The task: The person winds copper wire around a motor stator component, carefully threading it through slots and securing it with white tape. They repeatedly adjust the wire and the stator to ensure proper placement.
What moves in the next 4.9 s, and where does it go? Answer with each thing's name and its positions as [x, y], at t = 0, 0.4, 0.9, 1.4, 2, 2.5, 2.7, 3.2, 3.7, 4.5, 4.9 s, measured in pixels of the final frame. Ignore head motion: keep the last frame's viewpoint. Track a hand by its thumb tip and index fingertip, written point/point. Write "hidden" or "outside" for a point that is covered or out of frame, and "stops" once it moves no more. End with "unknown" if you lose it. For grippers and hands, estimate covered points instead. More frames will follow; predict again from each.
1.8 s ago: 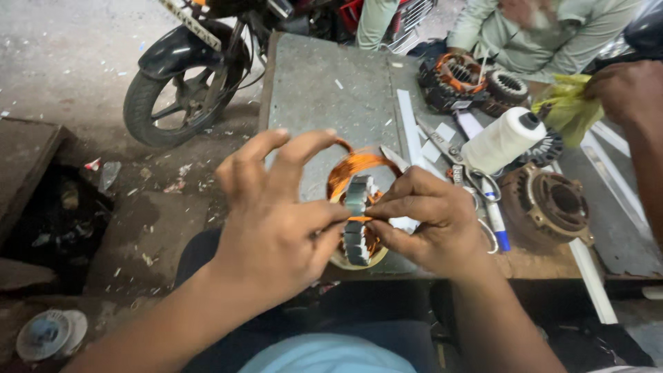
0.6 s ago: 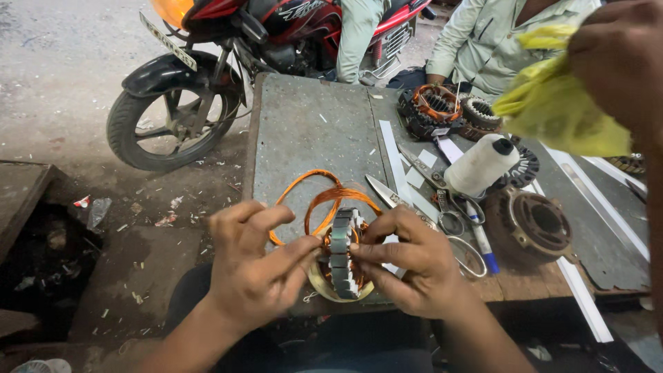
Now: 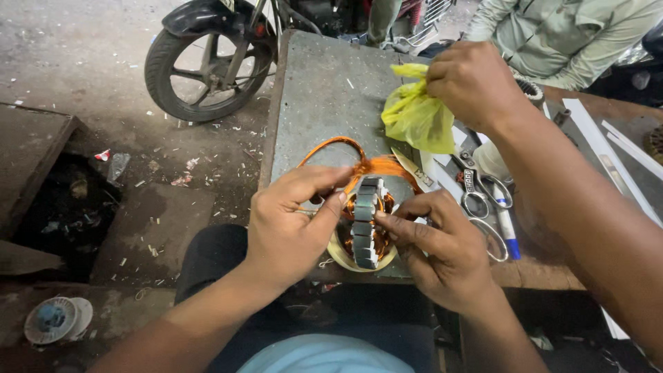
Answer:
grey slotted motor stator with shaft: [366, 221] [362, 224] [366, 227] [366, 225] [364, 225] [361, 223] [362, 223] [381, 227] [384, 233] [366, 218] [371, 242]
copper wire coil: [379, 167] [389, 176] [384, 183] [379, 187] [386, 213] [391, 228] [390, 231] [406, 222] [430, 201] [401, 243] [376, 216]
left hand: [338, 195]/[342, 171] [344, 193]/[356, 177] [345, 196]/[358, 178] [351, 192]/[354, 181] [348, 200]/[349, 189] [350, 193]/[353, 186] [352, 196]/[352, 195] [379, 218]/[379, 193] [388, 215]/[394, 203] [400, 262]/[386, 257] [368, 228]/[380, 242]
right hand: [399, 237]/[383, 213] [409, 208]/[405, 146] [396, 193]/[383, 154] [387, 200]/[389, 190] [386, 200]/[387, 189] [403, 222]/[375, 185] [410, 242]/[374, 189] [425, 233]/[424, 222] [454, 213]/[447, 203] [415, 236]/[417, 209] [390, 200]/[386, 188]

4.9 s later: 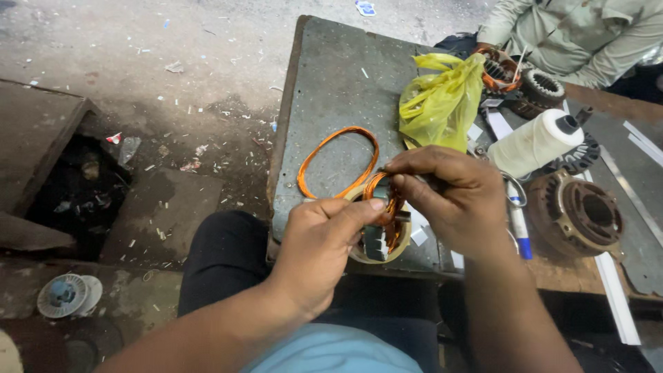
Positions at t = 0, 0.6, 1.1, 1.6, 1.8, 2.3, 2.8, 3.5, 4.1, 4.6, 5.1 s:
grey slotted motor stator with shaft: [377, 223] [370, 216] [376, 220] [378, 209] [378, 210] [373, 207] [373, 210] [378, 206] stops
copper wire coil: [383, 197] [381, 187] [384, 186] [380, 185] [379, 185] [375, 179] [376, 186] [381, 184] stops
small white insulation paper piece: hidden hidden hidden hidden hidden hidden hidden [419, 196] [463, 238] [404, 208] [388, 206]
left hand: [375, 208]/[386, 224] [376, 211]/[372, 208] [373, 215]/[362, 199] [360, 214]/[365, 205] [358, 212]/[358, 204] [355, 216]/[353, 200] [390, 257]/[357, 208] [391, 255]/[358, 203] [390, 253]/[361, 201] stops
right hand: [398, 181]/[395, 169] [394, 182]/[390, 160] [389, 210]/[398, 195] [389, 209]/[396, 192] [391, 211]/[398, 191] [389, 204]/[396, 175] [396, 221]/[397, 195] [440, 218]/[449, 191] [475, 247]/[477, 224] [418, 217]/[416, 206] [422, 233]/[394, 207]

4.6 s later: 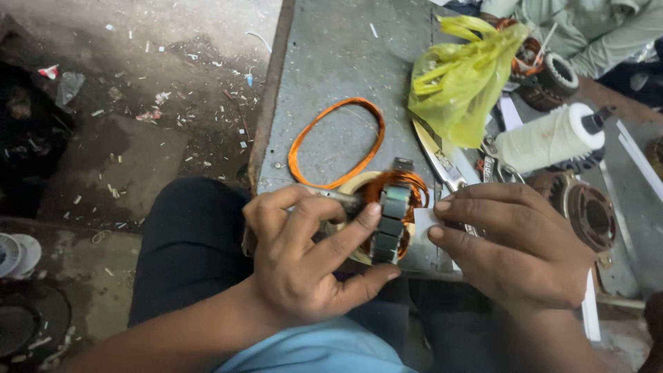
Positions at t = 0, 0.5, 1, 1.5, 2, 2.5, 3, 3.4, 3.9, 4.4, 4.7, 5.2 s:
grey slotted motor stator with shaft: [392, 216] [394, 214] [396, 213] [396, 216] [395, 216] [390, 209] [387, 229] [385, 227] [386, 232] [385, 240] [386, 219] [392, 221]
copper wire coil: [399, 184] [399, 184] [399, 184] [399, 184] [399, 184] [404, 184] [412, 197] [413, 195] [416, 198] [414, 204] [410, 195] [395, 247]
small white insulation paper piece: [426, 221] [411, 218] [411, 218] [413, 220] hidden hidden hidden hidden hidden hidden hidden hidden
left hand: [395, 271]/[374, 207] [393, 270]/[375, 210] [393, 271]/[377, 207] [391, 279]/[379, 214] [387, 276]/[377, 218] [380, 242]/[377, 200] [391, 205]/[390, 181] [392, 199]/[395, 176] [390, 203]/[392, 183] [393, 204]/[397, 184] [404, 181]/[396, 173] [365, 249]/[373, 229]
right hand: [441, 233]/[444, 221] [447, 258]/[419, 222] [432, 229]/[424, 204] [436, 236]/[417, 213] [429, 230]/[418, 218] [447, 206]/[455, 175] [439, 205]/[441, 204] [457, 187]/[443, 209] [454, 213]/[456, 202] [424, 256]/[463, 160] [357, 271]/[406, 154] [368, 275]/[413, 207]

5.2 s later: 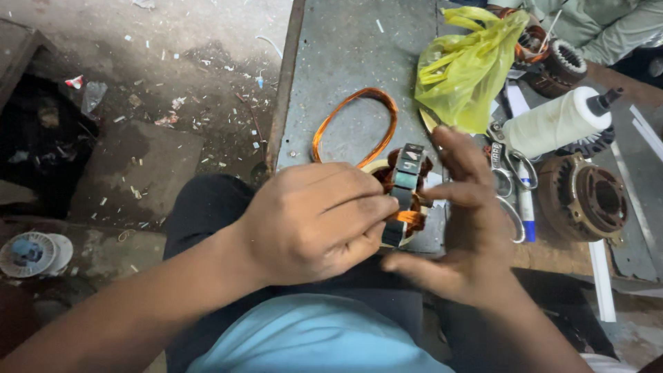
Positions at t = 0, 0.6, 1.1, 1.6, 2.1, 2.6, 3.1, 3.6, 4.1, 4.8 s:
copper wire coil: [408, 218] [411, 198] [398, 191] [401, 190] [405, 190] [388, 199] [388, 208] [386, 209] [390, 211] hidden
left hand: [379, 223]/[386, 201] [386, 221]/[399, 190] [386, 199]/[386, 177] [381, 198]/[381, 183] [384, 195]/[387, 182] [375, 198]/[383, 185] [382, 193]/[391, 181] [384, 211]/[390, 192] [383, 217]/[395, 196] [388, 206]/[389, 194]
right hand: [384, 252]/[424, 182] [413, 199]/[426, 185] [407, 197]/[414, 180] [415, 199]/[419, 181] [416, 198]/[424, 179] [418, 200]/[429, 182] [431, 201]/[432, 185] [425, 206]/[432, 189] [423, 222]/[434, 204] [423, 217]/[433, 204]

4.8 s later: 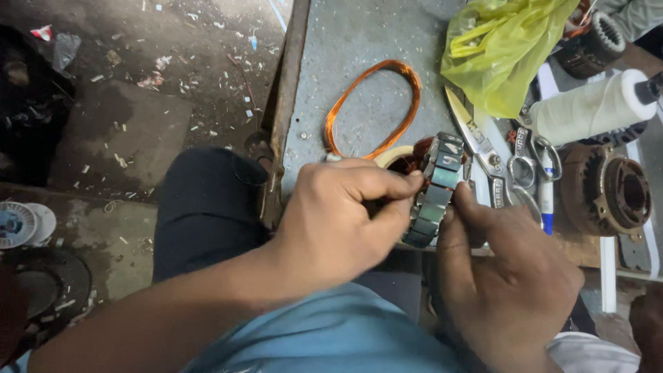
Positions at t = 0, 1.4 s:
grey slotted motor stator with shaft: [435, 192] [445, 182]
left hand: [406, 199]/[408, 184] [397, 188]/[401, 136]
right hand: [446, 212]/[460, 199] [478, 214]/[508, 176]

